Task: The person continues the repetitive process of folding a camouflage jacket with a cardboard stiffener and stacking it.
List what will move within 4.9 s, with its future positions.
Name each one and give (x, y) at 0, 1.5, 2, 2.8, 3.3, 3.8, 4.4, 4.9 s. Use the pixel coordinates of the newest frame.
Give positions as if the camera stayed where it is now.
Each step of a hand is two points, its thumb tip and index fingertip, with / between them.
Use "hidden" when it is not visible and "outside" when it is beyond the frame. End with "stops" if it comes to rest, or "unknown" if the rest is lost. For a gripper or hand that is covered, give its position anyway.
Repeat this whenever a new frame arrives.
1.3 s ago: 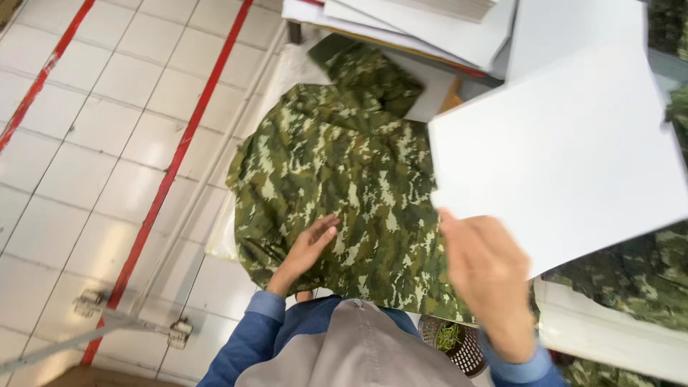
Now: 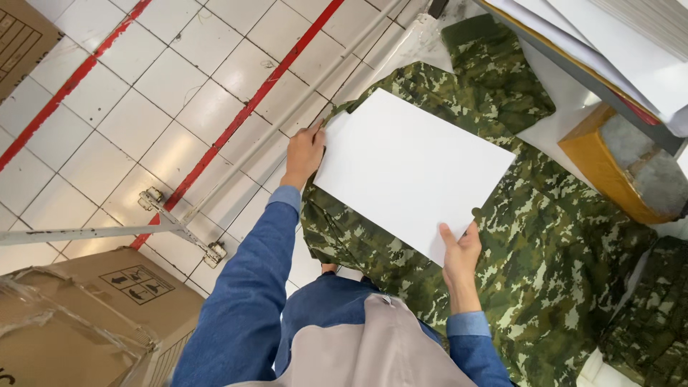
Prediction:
white cardboard sheet: (412, 172) (397, 171) (396, 168) (398, 152) (378, 122) stops
green camouflage jacket: (500, 231) (510, 230) (506, 226) (482, 213) (477, 208) (475, 200) (483, 204) (485, 203)
left hand: (322, 134)/(323, 125) (310, 189)/(281, 185) (398, 241)/(383, 236) (378, 262)/(360, 264) (367, 167)/(355, 157) (374, 160)/(361, 157) (372, 160)/(359, 160) (368, 157)/(382, 159)
right hand: (446, 228)/(458, 220) (418, 238)/(436, 222) (410, 239)/(416, 222) (433, 225)/(446, 203) (443, 233)/(456, 223) (527, 369)/(542, 363) (485, 286)/(508, 262) (477, 205)/(479, 222)

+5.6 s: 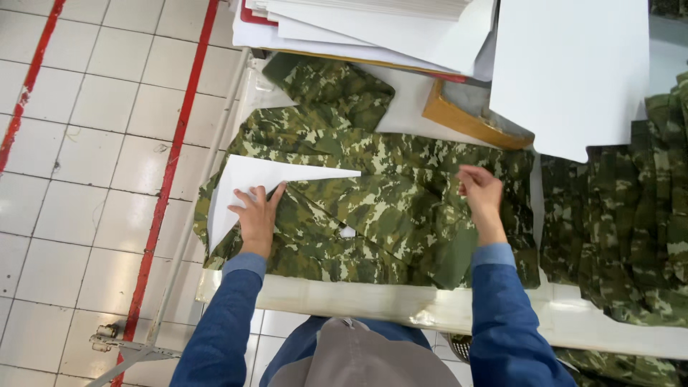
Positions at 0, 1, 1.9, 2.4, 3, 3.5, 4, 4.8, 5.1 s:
green camouflage jacket: (371, 210) (374, 230) (376, 226) (355, 227) (362, 235) (365, 227) (368, 247) (366, 242) (357, 239)
left hand: (257, 223)/(281, 189) (250, 226)/(252, 230) (298, 243)/(269, 185) (293, 242)/(267, 186) (297, 245)/(271, 188) (270, 249)/(271, 188) (289, 261)/(287, 208) (256, 217)/(264, 244) (273, 233)/(259, 246)
right hand: (462, 179)/(461, 172) (332, 316)/(342, 309) (513, 225)/(502, 231) (452, 210)/(472, 200) (355, 275)/(354, 256) (460, 258)/(473, 263) (439, 260)/(450, 242) (273, 276)/(283, 272) (379, 140)/(376, 137)

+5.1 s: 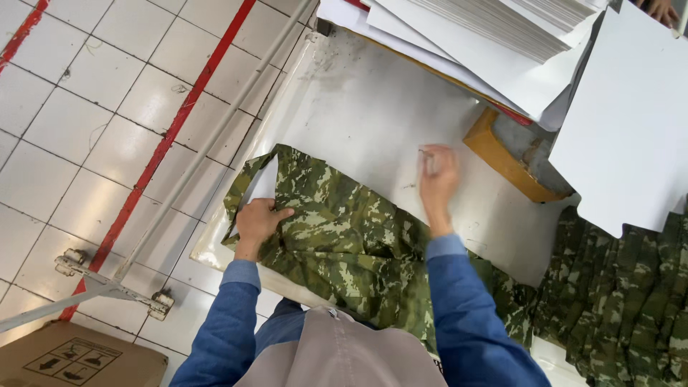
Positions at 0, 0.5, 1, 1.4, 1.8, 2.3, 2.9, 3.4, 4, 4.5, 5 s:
green camouflage jacket: (371, 247) (362, 247) (355, 243) (345, 255) (356, 264) (375, 255) (404, 262) (309, 206) (358, 192) (376, 210) (379, 231)
left hand: (292, 218)/(275, 226) (292, 221)/(278, 213) (274, 224)/(266, 220) (272, 226)/(269, 219) (266, 223)/(268, 215) (329, 201)/(319, 167) (378, 259)/(393, 235) (333, 279)/(329, 274) (295, 229)/(308, 217) (307, 257)/(304, 264) (352, 221)/(340, 206)
right hand: (426, 159)/(425, 156) (517, 139)/(518, 136) (280, 216)/(273, 214) (270, 208)/(262, 214) (285, 212)/(270, 201) (496, 320)/(531, 331) (544, 344)/(541, 315) (214, 204)/(233, 178) (389, 275)/(395, 281) (409, 286)/(408, 306) (404, 229)/(420, 224)

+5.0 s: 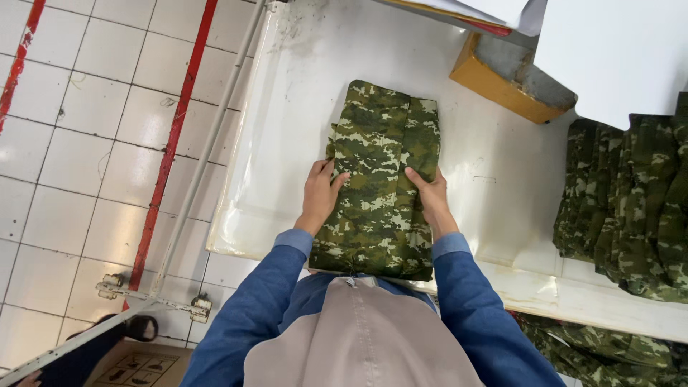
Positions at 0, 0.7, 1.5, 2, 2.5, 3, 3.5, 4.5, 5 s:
white cardboard sheet: hidden hidden hidden hidden (404, 113) (404, 108) (380, 107) (365, 140) (365, 149)
green camouflage jacket: (378, 183) (380, 180) (383, 172) (381, 173) (384, 182) (383, 178) (409, 171) (413, 188) (417, 190)
left hand: (347, 176)/(334, 166) (369, 152)/(363, 139) (350, 137)/(337, 140) (359, 143)/(360, 110) (392, 114)/(372, 122) (407, 98)/(392, 118) (372, 147)/(357, 139) (346, 176)/(335, 176) (348, 180)/(338, 184)
right hand: (401, 173)/(417, 167) (402, 165)/(409, 163) (423, 146)/(443, 151) (420, 158)/(420, 107) (410, 154)/(404, 123) (401, 145)/(415, 143) (406, 102)/(409, 99) (541, 85)/(533, 90) (533, 87)/(533, 93)

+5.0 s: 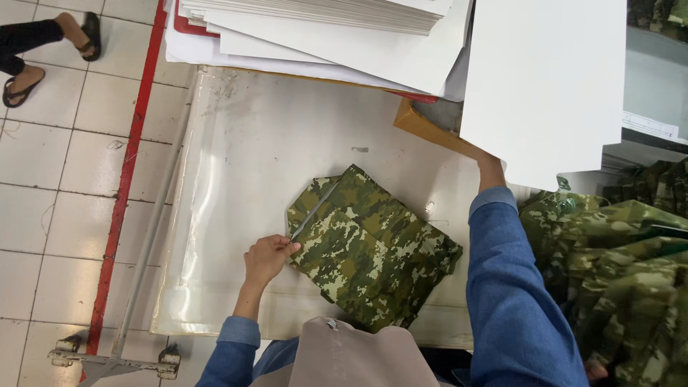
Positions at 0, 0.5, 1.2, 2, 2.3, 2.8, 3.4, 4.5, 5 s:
white cardboard sheet: (314, 210) (321, 216) (326, 215) (330, 209) (333, 207) (304, 227) (291, 243) hidden hidden
green camouflage jacket: (371, 247) (370, 252) (381, 251) (383, 245) (384, 249) (360, 262) (367, 265) (361, 259) (388, 272)
small clear plastic clip: hidden (397, 229) (302, 251) (298, 254) (300, 248) (288, 262) (288, 262) hidden hidden
small clear plastic clip: hidden hidden (391, 235) (391, 235) (391, 235) (380, 230) (341, 204) (325, 198) (351, 199)
left hand: (298, 248)/(290, 249) (309, 259)/(301, 256) (302, 262)/(303, 261) (302, 261)/(304, 261) (303, 263)/(303, 262) (287, 274)/(285, 267) (335, 227)/(322, 210) (319, 202)/(319, 204) (340, 197)/(338, 194)
right hand: (476, 128)/(477, 134) (400, 242)/(399, 227) (308, 253)/(307, 249) (303, 257)/(296, 249) (301, 250)/(297, 246) (380, 239)/(377, 230) (343, 212)/(341, 205) (357, 210)/(352, 196) (426, 337)/(438, 332)

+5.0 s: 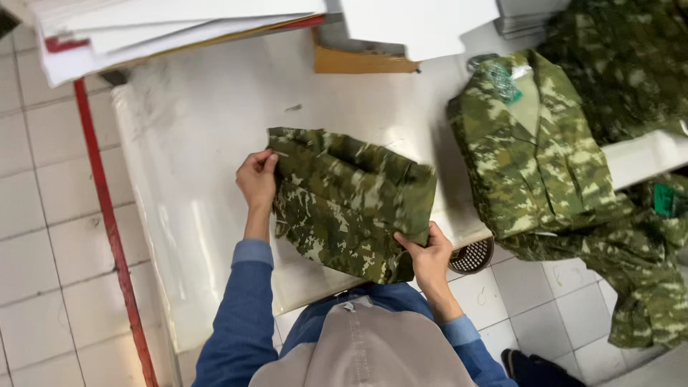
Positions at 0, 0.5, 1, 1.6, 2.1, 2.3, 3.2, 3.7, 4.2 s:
green camouflage jacket: (349, 204) (583, 140) (551, 133) (559, 99) stops
green camouflage jacket: (634, 253) (634, 253) (634, 253) (643, 237) outside (473, 229) (329, 242) (339, 228) (354, 207)
left hand: (276, 159)/(272, 157) (513, 116)/(511, 95) (524, 112)/(502, 120) (474, 163)/(466, 163) (408, 229)/(409, 223) (314, 249)/(319, 240) (176, 260)/(190, 259) unknown
right hand: (401, 239)/(410, 230) (596, 222)/(603, 229) (658, 174)/(614, 192) outside outside (375, 289)/(361, 236) (418, 222)/(423, 215) unknown

